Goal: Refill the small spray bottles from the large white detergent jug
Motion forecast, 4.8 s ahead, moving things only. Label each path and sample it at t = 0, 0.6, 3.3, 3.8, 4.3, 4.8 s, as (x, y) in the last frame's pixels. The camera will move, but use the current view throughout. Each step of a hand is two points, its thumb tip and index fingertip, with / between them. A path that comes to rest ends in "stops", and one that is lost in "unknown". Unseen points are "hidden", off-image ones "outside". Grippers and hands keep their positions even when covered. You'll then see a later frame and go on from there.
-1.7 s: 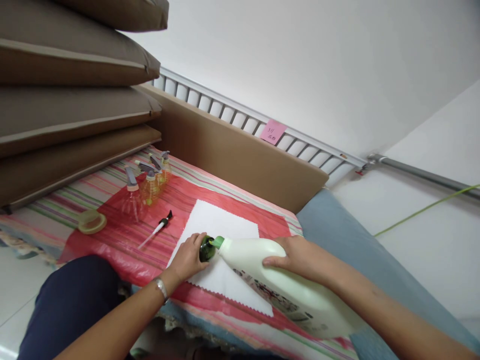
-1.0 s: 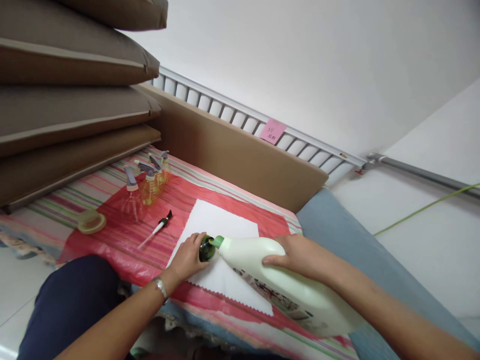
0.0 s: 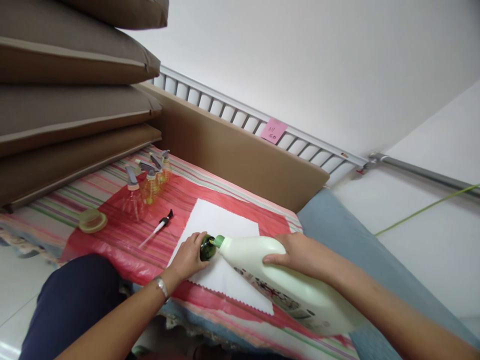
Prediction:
large white detergent jug: (289, 283) (276, 287) (244, 203) stops
black pump head with tube: (164, 221) (164, 221) (176, 209) (225, 200) (222, 209) (211, 231)
left hand: (207, 260)/(210, 234) (206, 259)/(208, 233) (180, 214)/(174, 215) (223, 207)/(222, 201) (222, 218)/(220, 210) (211, 238)/(208, 227)
right hand: (265, 259)/(274, 253) (273, 264)/(276, 263) unknown

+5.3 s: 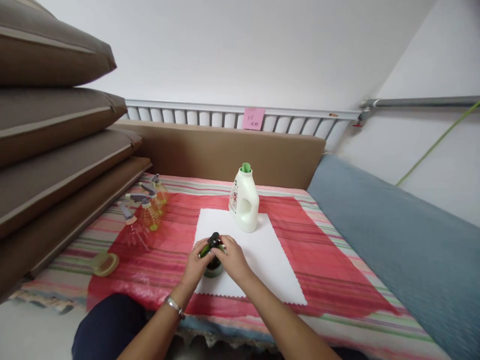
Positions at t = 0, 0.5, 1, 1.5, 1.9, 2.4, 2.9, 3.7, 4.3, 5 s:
left hand: (214, 250)/(213, 241) (217, 248)/(212, 236) (217, 249)/(214, 237) (216, 249)/(216, 237) (216, 251)/(216, 237) (217, 249)/(216, 234) (216, 250)/(213, 238) (218, 250)/(215, 239) (219, 261)/(212, 240) (218, 260)/(214, 241)
right hand: (215, 249)/(213, 239) (217, 242)/(205, 235) (215, 241)/(203, 237) (214, 240)/(203, 238) (214, 241)/(204, 237) (213, 242)/(202, 239) (213, 241)/(202, 237) (212, 240)/(202, 237) (214, 250)/(214, 240) (211, 249)/(214, 241)

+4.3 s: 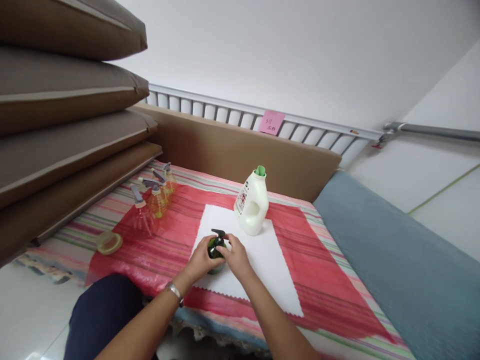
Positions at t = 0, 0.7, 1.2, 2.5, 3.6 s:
right hand: (220, 247)/(220, 236) (217, 244)/(220, 237) (216, 246)/(221, 237) (217, 246)/(221, 239) (225, 239)/(225, 225)

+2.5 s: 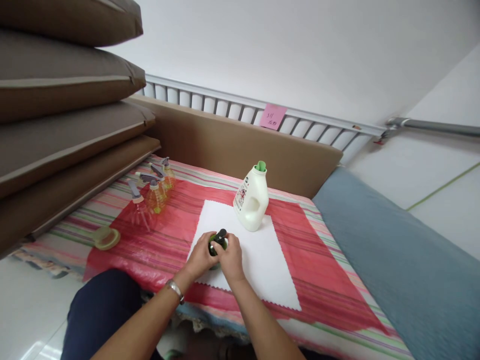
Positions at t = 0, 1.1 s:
right hand: (216, 242)/(220, 235) (225, 235)/(224, 221)

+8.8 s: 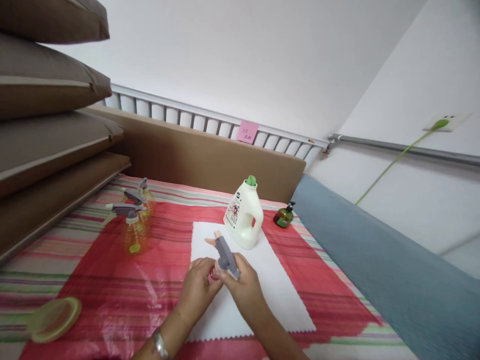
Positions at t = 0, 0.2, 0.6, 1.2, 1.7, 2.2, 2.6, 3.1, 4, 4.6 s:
large white detergent jug: (244, 214) (244, 214) (244, 214) (244, 214) (244, 214) (244, 213) (276, 235) (312, 297) (302, 283) hidden
clear pink spray bottle: (212, 278) (208, 273) (208, 284) (179, 242) (207, 261) (208, 264) (211, 263) (213, 270) stops
grey and pink spray head: (225, 255) (268, 216) (258, 241) (178, 254) (169, 252) stops
left hand: (221, 273)/(220, 273) (218, 279)/(215, 263) (204, 308)/(207, 263) (185, 252)/(172, 231) (208, 273)/(201, 241) (209, 274)/(207, 243) (211, 278)/(210, 244) (209, 287)/(214, 253) (211, 288)/(217, 255) (211, 288)/(214, 251)
right hand: (221, 270)/(219, 264) (259, 232)/(257, 226) (266, 249)/(261, 250) (181, 255)/(180, 260) (264, 236)/(263, 232) (250, 216)/(253, 216) (290, 224)/(294, 231) (313, 274)/(313, 274) (293, 266)/(296, 259) unknown

